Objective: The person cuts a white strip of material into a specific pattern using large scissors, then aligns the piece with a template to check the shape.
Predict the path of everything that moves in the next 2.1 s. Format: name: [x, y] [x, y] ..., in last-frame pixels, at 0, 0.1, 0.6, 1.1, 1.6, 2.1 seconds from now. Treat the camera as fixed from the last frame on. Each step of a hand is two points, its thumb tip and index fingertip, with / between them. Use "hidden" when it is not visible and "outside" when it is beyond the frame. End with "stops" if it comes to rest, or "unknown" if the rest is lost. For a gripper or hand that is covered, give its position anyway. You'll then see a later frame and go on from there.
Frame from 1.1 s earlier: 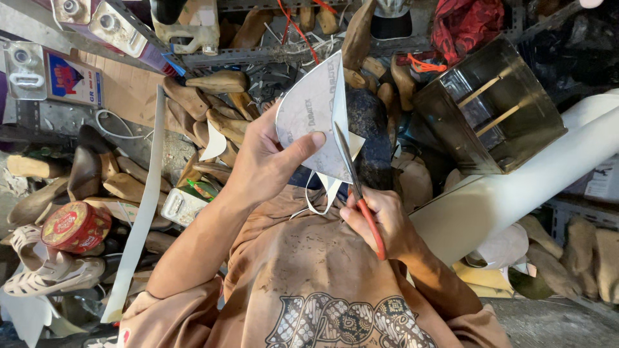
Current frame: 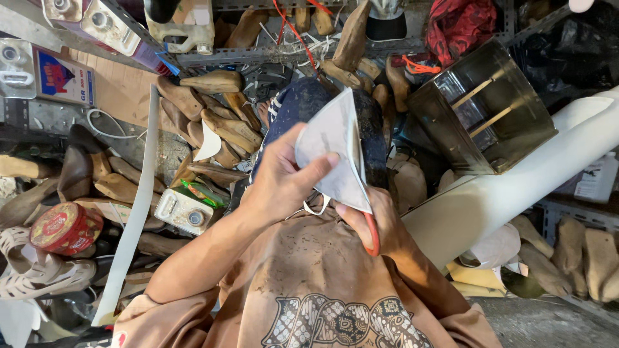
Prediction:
large red-handled scissors: [368, 217] [369, 217] [370, 228] [370, 179] [396, 160] [366, 152]
curved template with white material piece: [334, 147] [333, 149] [341, 160] [349, 174] [339, 159] [314, 141]
left hand: [333, 158]/[328, 149] [333, 161]/[328, 152] [340, 169]/[336, 163] [351, 178]/[344, 173] [342, 169]/[340, 159] [291, 129]/[309, 103]
right hand: [336, 204]/[339, 208] [334, 202]/[336, 204] [338, 204]/[346, 198] [344, 193]/[350, 185] [371, 173]/[368, 168] [331, 171]/[340, 154]

